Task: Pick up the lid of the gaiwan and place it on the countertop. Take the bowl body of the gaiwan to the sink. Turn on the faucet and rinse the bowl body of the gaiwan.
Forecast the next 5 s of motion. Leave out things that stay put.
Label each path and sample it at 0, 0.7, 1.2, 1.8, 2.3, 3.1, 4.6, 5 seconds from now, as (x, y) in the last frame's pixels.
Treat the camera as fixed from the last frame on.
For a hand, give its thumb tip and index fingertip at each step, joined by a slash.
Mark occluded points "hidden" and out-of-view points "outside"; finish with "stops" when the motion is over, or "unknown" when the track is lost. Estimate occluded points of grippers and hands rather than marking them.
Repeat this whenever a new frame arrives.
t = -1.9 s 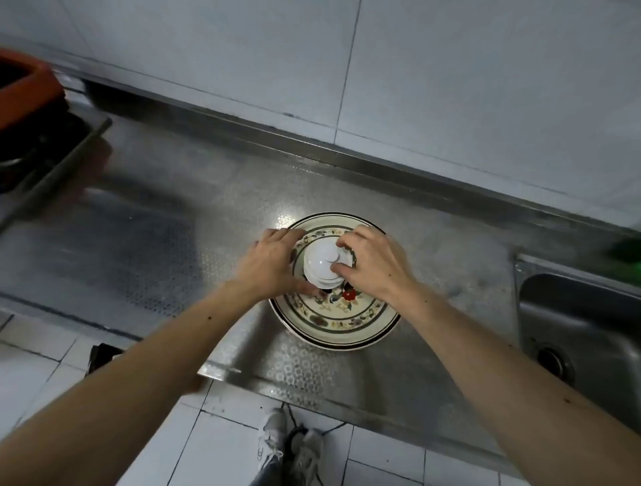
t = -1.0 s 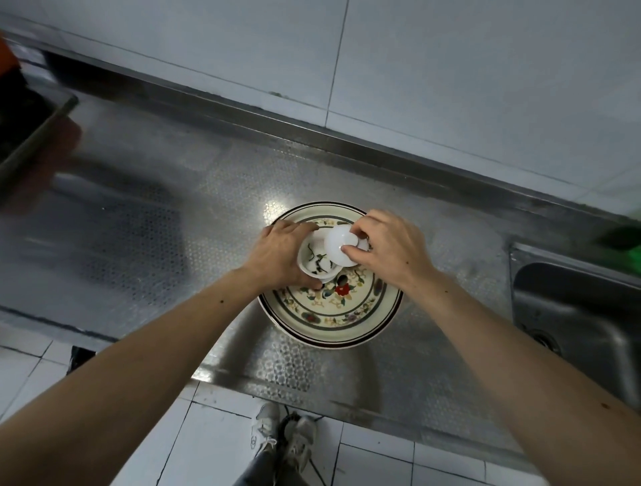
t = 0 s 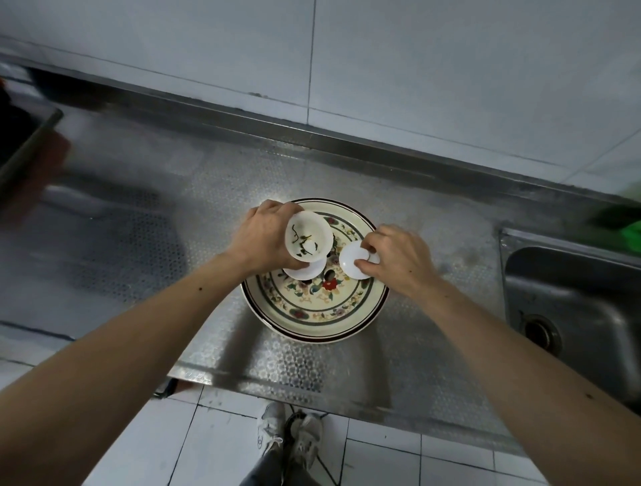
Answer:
white gaiwan lid: (358, 260) (449, 263) (478, 273) (465, 274) stops
white gaiwan bowl: (309, 236) (417, 227) (466, 244) (465, 246) (542, 248) outside outside outside
left hand: (308, 264)/(299, 212) (412, 257)/(405, 203) (465, 268)/(447, 223) (467, 270)/(447, 227) (536, 276)/(527, 224) outside outside outside
right hand: (359, 262)/(368, 245) (455, 264)/(463, 254) (487, 273)/(490, 262) (476, 275)/(477, 263) (557, 277)/(558, 266) outside outside outside

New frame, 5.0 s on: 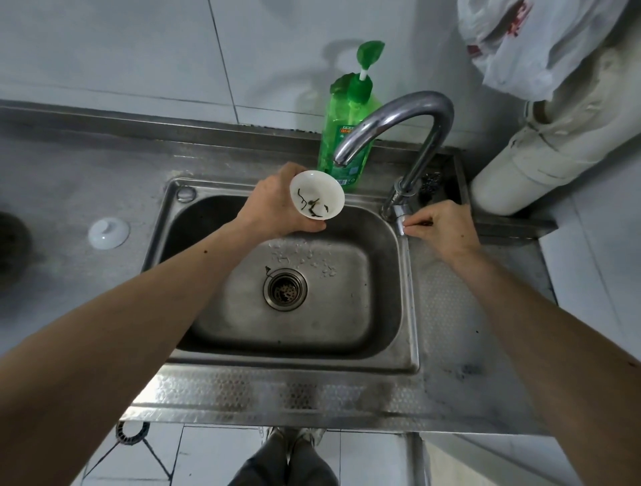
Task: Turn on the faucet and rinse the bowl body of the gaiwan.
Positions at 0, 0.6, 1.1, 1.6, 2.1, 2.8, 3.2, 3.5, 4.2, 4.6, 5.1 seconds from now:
white gaiwan bowl: (317, 195) (315, 197) (312, 199) (307, 205) (288, 213) (300, 213) (305, 218) (309, 228) (295, 209) (287, 212) (304, 205)
left hand: (325, 228)/(307, 177) (324, 229)/(305, 178) (319, 232)/(302, 180) (313, 237)/(302, 185) (285, 239)/(293, 186) (306, 247)/(300, 196) (311, 250)/(304, 197) (318, 259)/(305, 212) (298, 241)/(291, 186) (289, 244)/(277, 190) (317, 238)/(293, 189)
right hand: (403, 234)/(404, 223) (404, 240)/(405, 228) (405, 239)/(406, 228) (388, 210)/(397, 201) (352, 190)/(354, 188) (330, 198)/(328, 196) (327, 203)/(324, 203) (333, 206)/(326, 217) (346, 209)/(344, 211) (351, 223)/(352, 226) (387, 240)/(396, 232)

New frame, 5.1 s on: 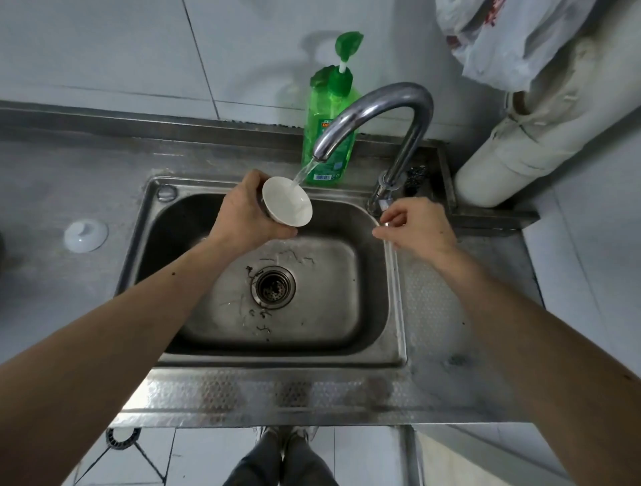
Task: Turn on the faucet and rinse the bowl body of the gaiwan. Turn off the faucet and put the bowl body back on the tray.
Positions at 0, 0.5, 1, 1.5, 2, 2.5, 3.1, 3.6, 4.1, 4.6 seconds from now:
white gaiwan bowl: (286, 201) (291, 201) (292, 200) (278, 204) (269, 215) (259, 214) (257, 203) (127, 202) outside outside
chrome faucet handle: (386, 206) (400, 219) (397, 212) (391, 206) (383, 209) hidden hidden hidden (255, 221) hidden
left hand: (300, 235)/(275, 186) (305, 233)/(280, 187) (304, 234)/(280, 186) (282, 237)/(272, 182) (260, 243)/(269, 187) (257, 244)/(259, 185) (277, 246)/(251, 181) (178, 247)/(135, 174) outside outside
right hand: (371, 235)/(380, 227) (400, 230)/(403, 214) (394, 218)/(401, 201) (378, 213)/(386, 184) (365, 218)/(372, 193) (356, 227)/(361, 202) (296, 242)/(294, 209) (179, 242)/(164, 187) (32, 245)/(36, 211) (67, 237)/(74, 217)

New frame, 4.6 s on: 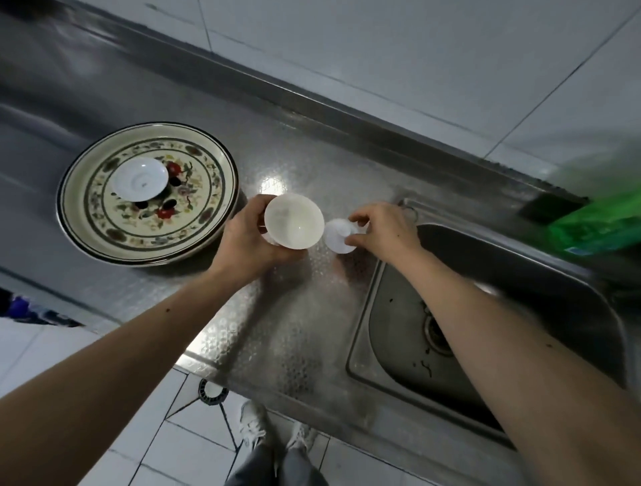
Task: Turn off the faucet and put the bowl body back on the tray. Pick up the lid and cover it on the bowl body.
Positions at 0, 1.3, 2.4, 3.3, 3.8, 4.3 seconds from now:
white gaiwan lid: (340, 235) (322, 202) (154, 147) (150, 152) (127, 159) (131, 163)
white gaiwan bowl: (293, 221) (227, 228) (110, 148) (124, 160) (114, 175) (114, 175)
left hand: (309, 252)/(284, 204) (249, 264)/(214, 206) (125, 183)/(108, 128) (129, 193)/(134, 139) (91, 183)/(100, 144) (55, 158)/(62, 146)
right hand: (345, 239)/(350, 221) (319, 207)/(323, 182) (138, 147)/(147, 127) (134, 150)/(148, 134) (110, 157)/(123, 141) (115, 161)/(127, 144)

